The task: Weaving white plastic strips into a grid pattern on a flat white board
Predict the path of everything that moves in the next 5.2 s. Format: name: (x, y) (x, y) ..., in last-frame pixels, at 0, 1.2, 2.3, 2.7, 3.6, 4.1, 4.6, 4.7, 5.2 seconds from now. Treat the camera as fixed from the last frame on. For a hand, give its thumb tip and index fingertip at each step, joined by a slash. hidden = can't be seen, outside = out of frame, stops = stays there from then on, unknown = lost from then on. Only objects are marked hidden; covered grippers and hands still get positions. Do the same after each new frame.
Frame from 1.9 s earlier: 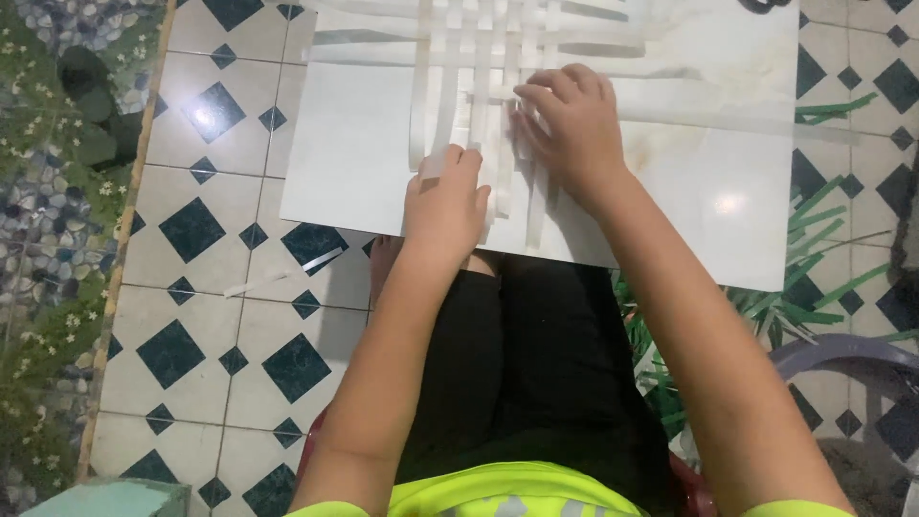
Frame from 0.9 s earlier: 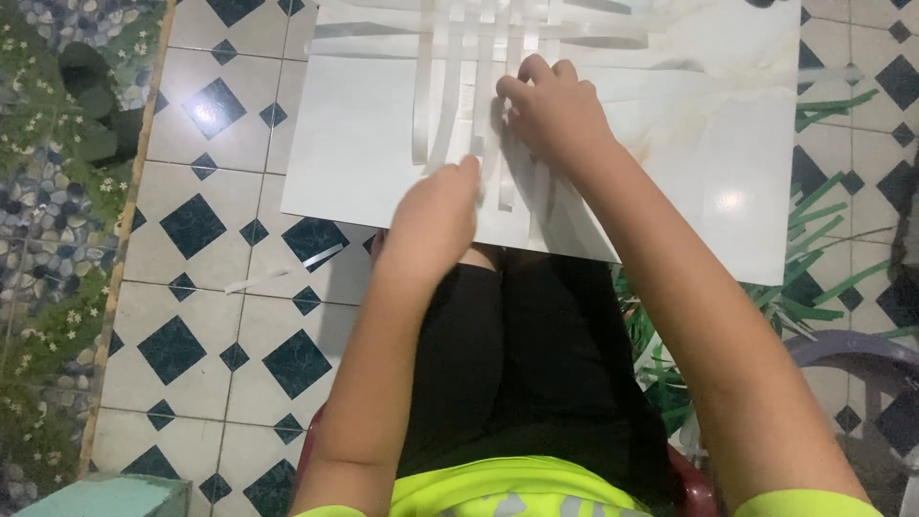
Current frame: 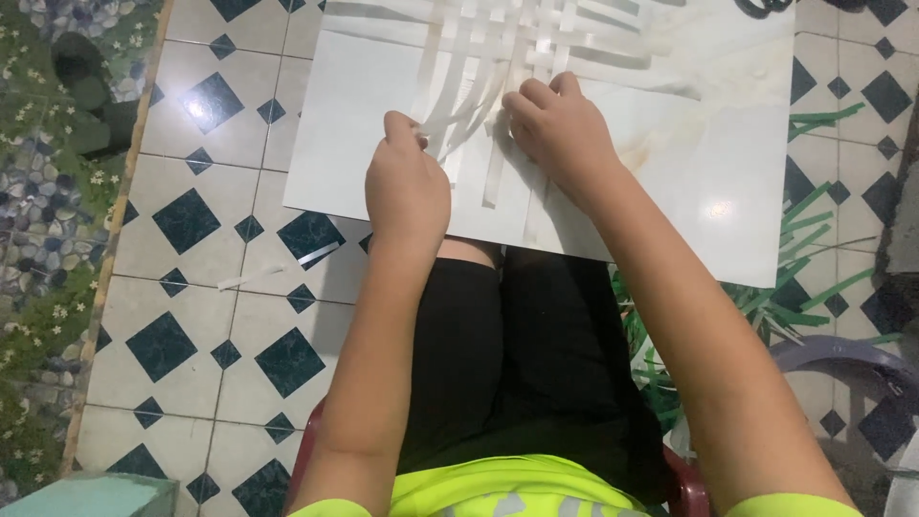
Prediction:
long white plastic strip: (661, 126) (667, 125) (679, 121) (674, 117) (671, 105) (663, 91) (662, 112) (662, 119) (664, 124)
white plastic strip: (452, 79) (482, 69) stops
white plastic strip: (480, 83) (499, 84) (508, 75) stops
left hand: (407, 162)/(416, 141) (516, 154)/(497, 185) (494, 140)/(504, 114) (488, 129)/(504, 116) (487, 125)/(502, 118) (482, 129)/(504, 119) stops
right hand: (527, 116)/(519, 112) (550, 123)/(545, 114) (550, 117)/(552, 115) (587, 108)/(590, 72) (629, 110)/(619, 114) (632, 89)/(628, 99) (605, 109)/(606, 106) (600, 120)/(596, 104) (590, 129)/(581, 113)

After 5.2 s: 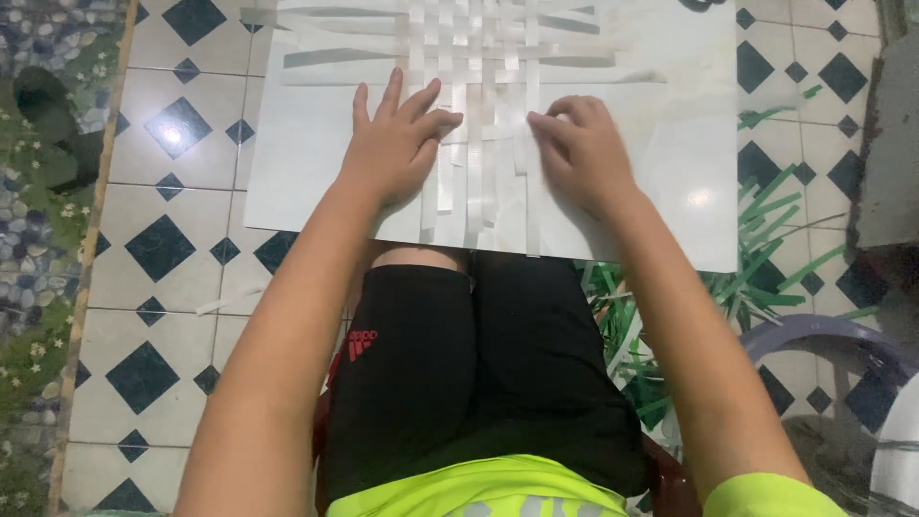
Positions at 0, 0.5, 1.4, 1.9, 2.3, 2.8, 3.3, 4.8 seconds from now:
long white plastic strip: (610, 122) (609, 127) (609, 139) (613, 143) (616, 151) (613, 164) (617, 170) (614, 120)
left hand: (430, 137)/(458, 127) (445, 135)/(454, 117) (431, 123)/(434, 123) (433, 127)/(438, 122) (436, 125)/(438, 119) (436, 123)/(438, 106) (436, 125)/(440, 120) (479, 127)/(493, 100)
right hand: (542, 131)/(533, 116) (557, 136)/(556, 127) (542, 138)/(540, 126) (512, 148)/(513, 119) (500, 161)/(513, 135) (499, 175)/(513, 155) (553, 155)/(559, 136) (517, 138)/(526, 114)

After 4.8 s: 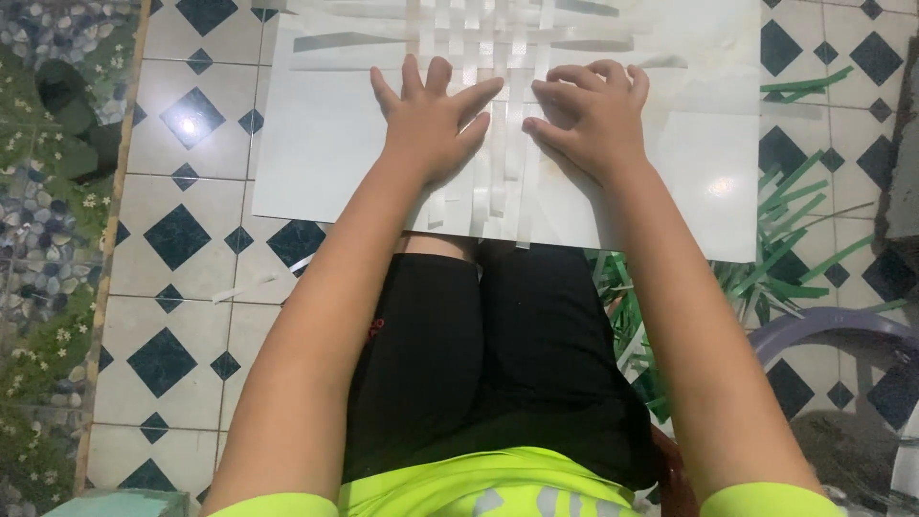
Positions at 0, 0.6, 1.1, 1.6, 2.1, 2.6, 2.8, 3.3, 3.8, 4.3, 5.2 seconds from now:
left hand: (485, 113)/(500, 85) (500, 123)/(501, 85) (499, 124)/(502, 84) (493, 122)/(490, 78) (494, 123)/(492, 77) (485, 110)/(490, 77) (466, 106)/(467, 81) (461, 112)/(463, 88) stops
right hand: (525, 124)/(534, 99) (523, 136)/(538, 91) (527, 134)/(533, 91) (523, 131)/(534, 77) (527, 132)/(532, 81) (551, 108)/(549, 72) (574, 97)/(569, 72) (586, 99)/(575, 92) stops

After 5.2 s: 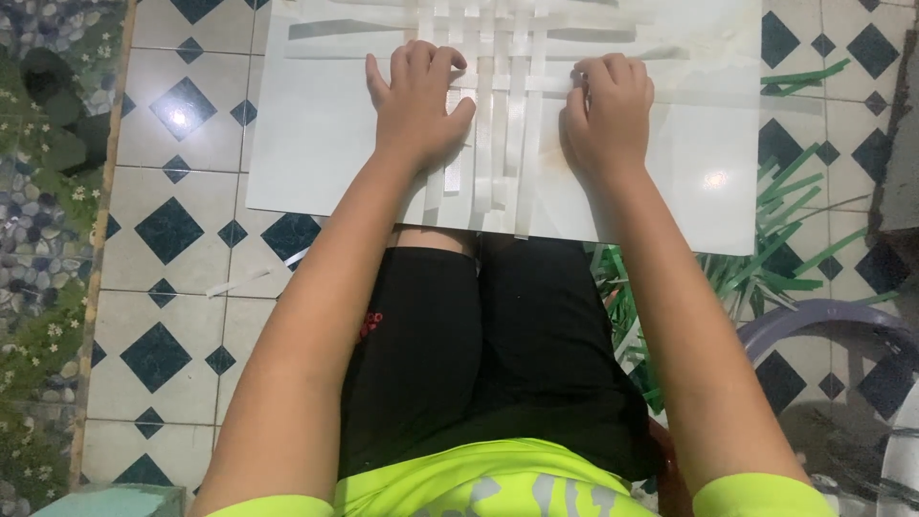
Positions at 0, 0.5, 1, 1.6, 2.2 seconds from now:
left hand: (458, 103)/(460, 74) (459, 105)/(459, 71) (439, 104)/(451, 69) (443, 100)/(453, 79) (444, 97)/(446, 78)
right hand: (588, 94)/(576, 79) (587, 94)/(575, 81) (585, 91)/(574, 82) (584, 92)/(574, 83) (464, 92)/(451, 73)

